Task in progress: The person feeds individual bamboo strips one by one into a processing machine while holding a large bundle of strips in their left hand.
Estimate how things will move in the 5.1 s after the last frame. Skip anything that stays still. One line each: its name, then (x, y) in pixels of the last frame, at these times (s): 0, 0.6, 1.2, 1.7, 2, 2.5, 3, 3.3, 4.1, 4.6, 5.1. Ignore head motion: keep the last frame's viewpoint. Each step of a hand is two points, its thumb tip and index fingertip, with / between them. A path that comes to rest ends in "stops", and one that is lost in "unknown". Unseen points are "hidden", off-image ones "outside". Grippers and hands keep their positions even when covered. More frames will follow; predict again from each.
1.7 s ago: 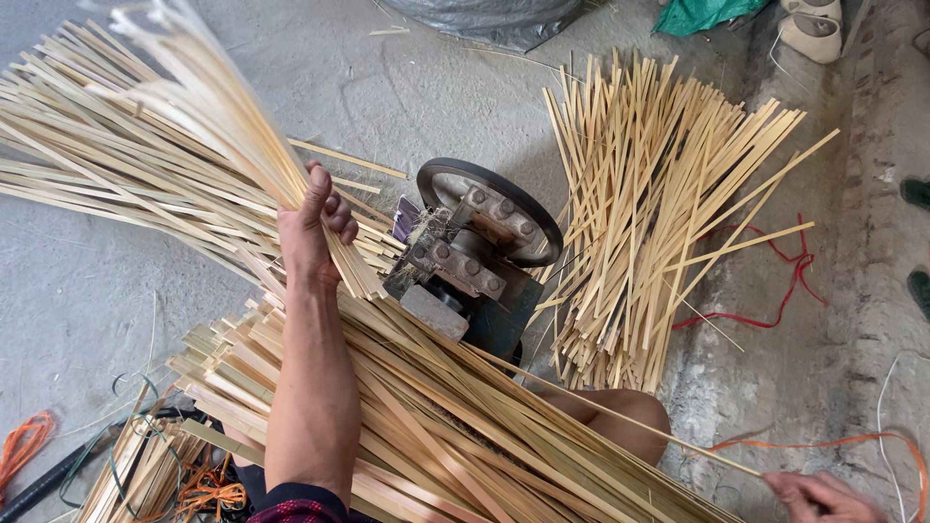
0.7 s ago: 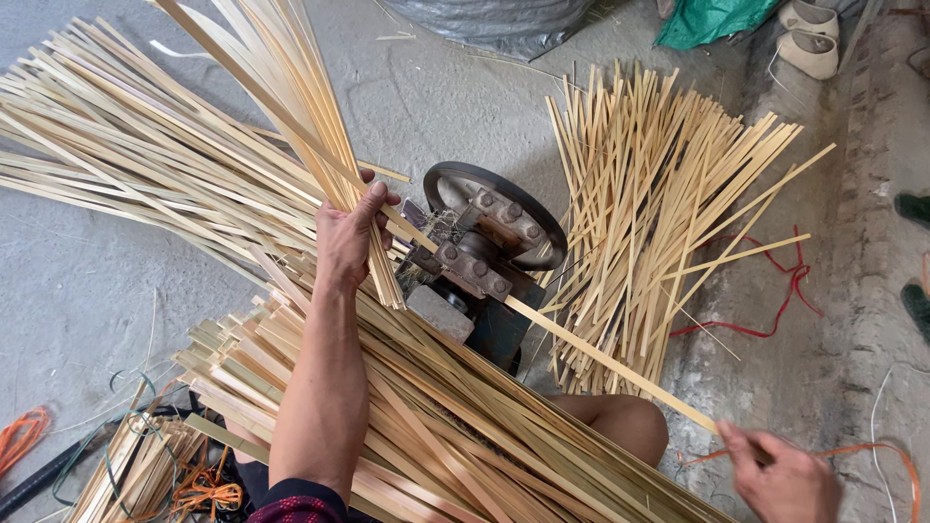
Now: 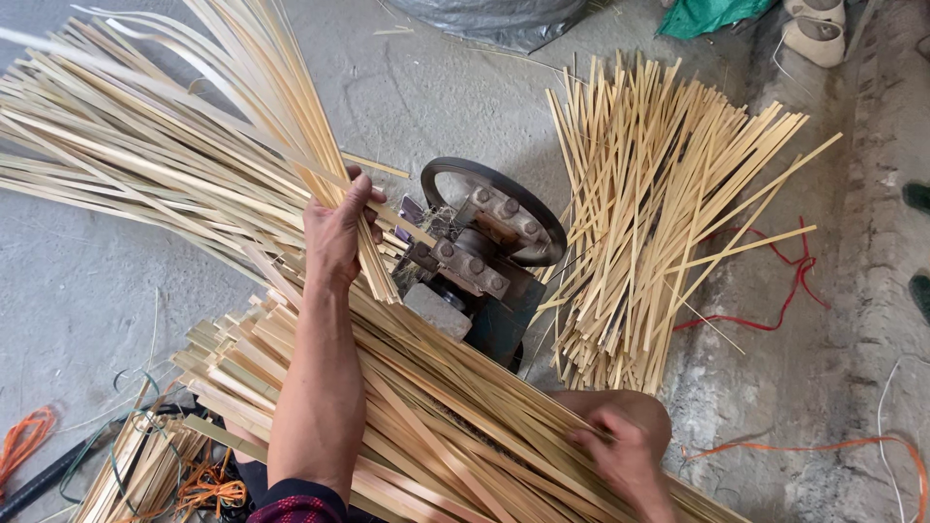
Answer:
large bundle of thin bamboo strips: (298, 123) (243, 141) (290, 124) (295, 118) (288, 124) (247, 141) (267, 132) (287, 128) (289, 126) (259, 117) (255, 140)
single bamboo strip: hidden (678, 408) (517, 306) (258, 121) (259, 127) hidden hidden hidden hidden hidden hidden
single bamboo strip: hidden hidden hidden hidden hidden (652, 437) (691, 409) (618, 368) (260, 128) hidden hidden
left hand: (359, 177)/(359, 173) (311, 165)/(319, 173) (368, 180)/(356, 170) (366, 178)/(358, 166) (356, 172)/(353, 165) (312, 162)/(313, 165) (350, 175)/(335, 163) (369, 182)/(349, 165) (363, 179)/(353, 167) (326, 157)/(332, 165) (308, 157)/(313, 167)
right hand: (579, 434)/(587, 429) (678, 417)/(694, 400) (646, 382)/(661, 386) (567, 415)/(569, 409) (572, 421)/(572, 416) (734, 474)/(739, 469) (796, 465)/(806, 471) (744, 427)/(759, 447) (572, 415)/(571, 411) (601, 432)/(606, 407) (617, 451)/(620, 449)

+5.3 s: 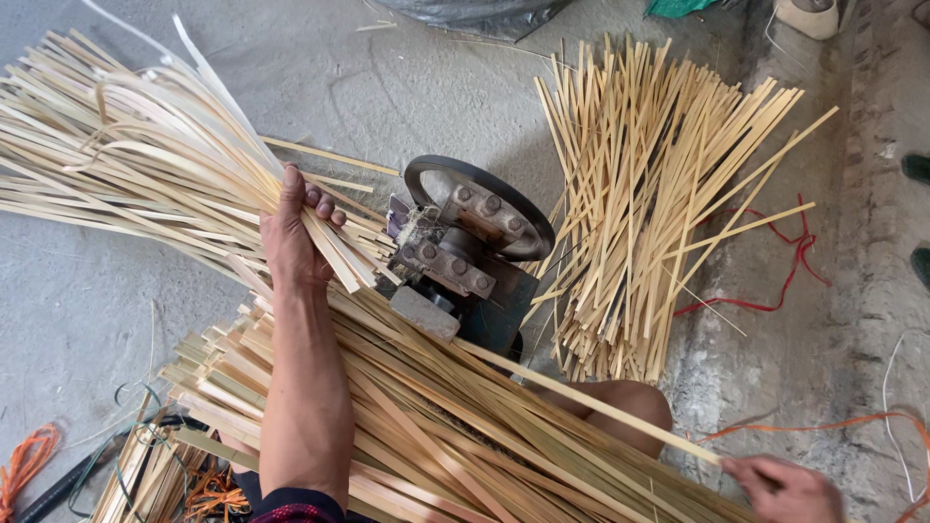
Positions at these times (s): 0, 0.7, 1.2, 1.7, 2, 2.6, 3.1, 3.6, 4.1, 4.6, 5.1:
large bundle of thin bamboo strips: (232, 157) (262, 146) (277, 131) (278, 136) (276, 143) (218, 166) (268, 148) (285, 142) (266, 115) (502, 50) (872, 193)
single bamboo strip: (654, 431) (689, 398) (580, 340) (274, 156) (262, 155) hidden hidden hidden hidden hidden hidden
single bamboo strip: hidden hidden hidden hidden hidden (684, 403) (579, 338) (353, 204) hidden hidden hidden
left hand: (288, 170)/(293, 175) (342, 189)/(320, 172) (357, 191)/(339, 175) (352, 188)/(340, 174) (345, 185)/(341, 177) (287, 178)/(284, 173) (355, 191)/(336, 178) (362, 198)/(351, 186) (325, 154)/(334, 160) outside (907, 120)/(895, 151)
right hand: (728, 467)/(735, 466) (748, 416)/(769, 443) (710, 391)/(723, 411) (570, 425)/(573, 415) (593, 439)/(594, 428) (771, 445)/(778, 444) (706, 398)/(725, 407) (634, 384)/(646, 381) (572, 421)/(581, 417) (570, 420)/(580, 412) (569, 431)/(581, 422)

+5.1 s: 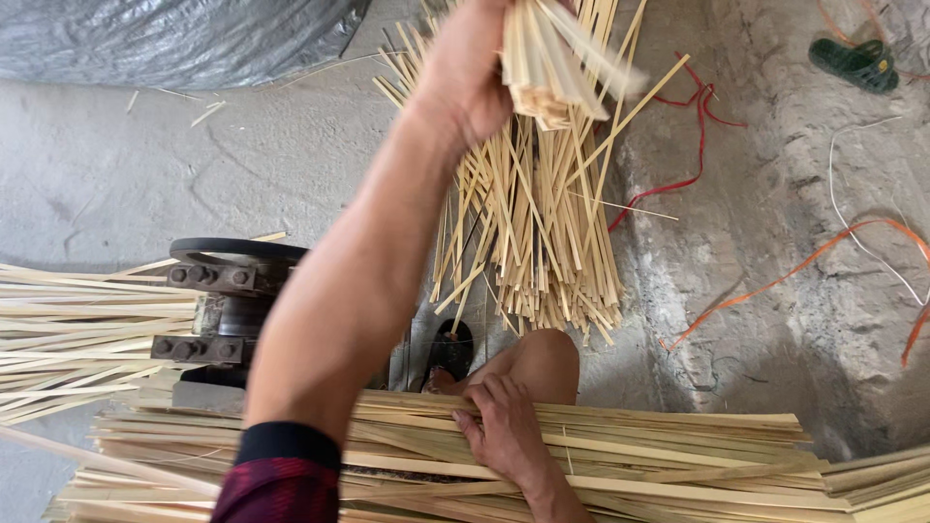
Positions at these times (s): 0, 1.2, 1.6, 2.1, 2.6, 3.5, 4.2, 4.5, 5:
single bamboo strip: hidden hidden (496, 336) (495, 324) (342, 314) (6, 318) hidden hidden hidden
single bamboo strip: hidden hidden hidden hidden hidden (543, 361) (416, 318) (348, 306) outside
left hand: outside/(549, 2) (29, 355)/(45, 347) (44, 296)/(59, 293) (74, 288)/(97, 284) (90, 288)/(117, 270) (43, 301)/(51, 279) (69, 288)/(105, 286) (73, 291)/(110, 276) (73, 286)/(107, 273)
right hand: (454, 415)/(469, 399) (399, 388)/(405, 380) (513, 356)/(507, 333) (495, 331)/(496, 315) (443, 323)/(483, 328) (501, 365)/(507, 353) (458, 325)/(478, 319) (472, 319)/(500, 317) (414, 384)/(417, 375)

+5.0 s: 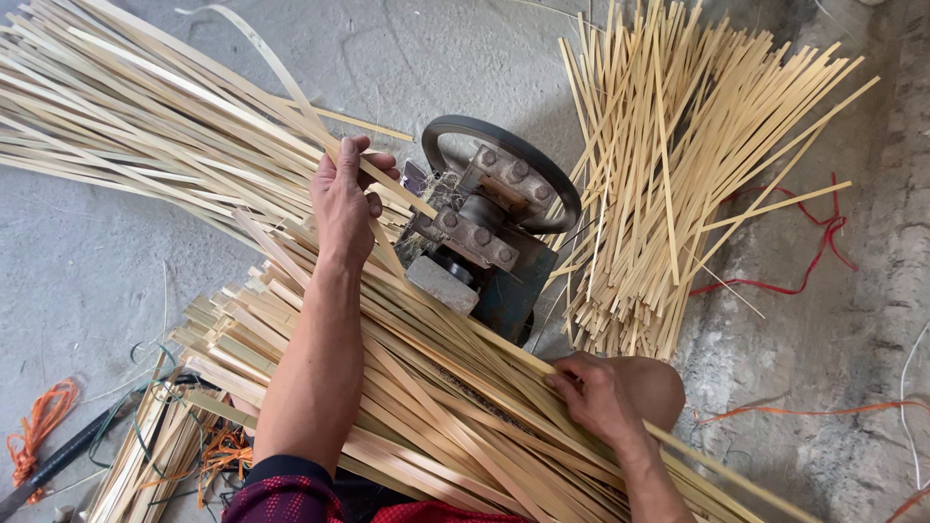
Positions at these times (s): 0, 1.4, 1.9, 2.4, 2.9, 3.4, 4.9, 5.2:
small bundle of thin bamboo strips: (311, 119) (316, 122) (319, 127) (262, 131) (287, 131) (311, 130) (277, 133) (300, 136)
single bamboo strip: (610, 405) (556, 291) (334, 142) hidden hidden hidden hidden hidden
single bamboo strip: hidden hidden hidden (702, 406) (669, 355) (528, 273) hidden hidden
single bamboo strip: hidden hidden hidden hidden hidden hidden (649, 343) (561, 295)
left hand: (346, 141)/(366, 143) (353, 142)/(371, 150) (353, 139)/(372, 145) (282, 138)/(317, 134) (342, 138)/(351, 149) (343, 141)/(366, 149) (310, 132)/(336, 148) (340, 136)/(359, 153)
right hand: (549, 376)/(550, 368) (706, 372)/(730, 382) (557, 368)/(558, 354) (737, 425)/(754, 427) (733, 388)/(751, 391) (696, 363)/(720, 374) (683, 369)/(702, 372) (687, 358)/(709, 372)

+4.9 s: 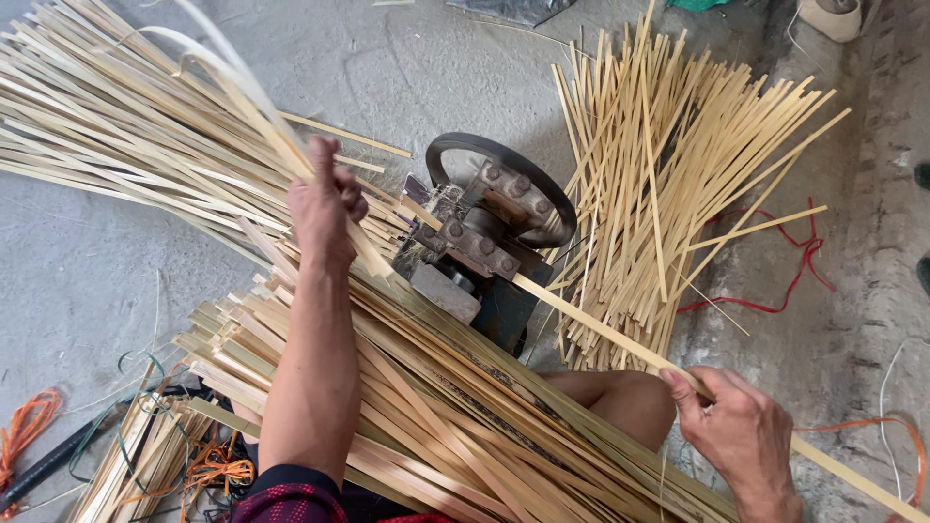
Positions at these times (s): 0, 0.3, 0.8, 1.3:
small bundle of thin bamboo strips: (283, 142) (306, 146) (307, 134) (274, 139)
single bamboo strip: (639, 352) (555, 304) (323, 146) (291, 142)
left hand: (316, 142)/(340, 158) (346, 147)/(362, 164) (340, 142)/(360, 151) (300, 137)/(324, 144)
right hand: (671, 376)/(690, 379) (675, 365)/(696, 379) (563, 402)/(570, 389) (605, 428)/(606, 410)

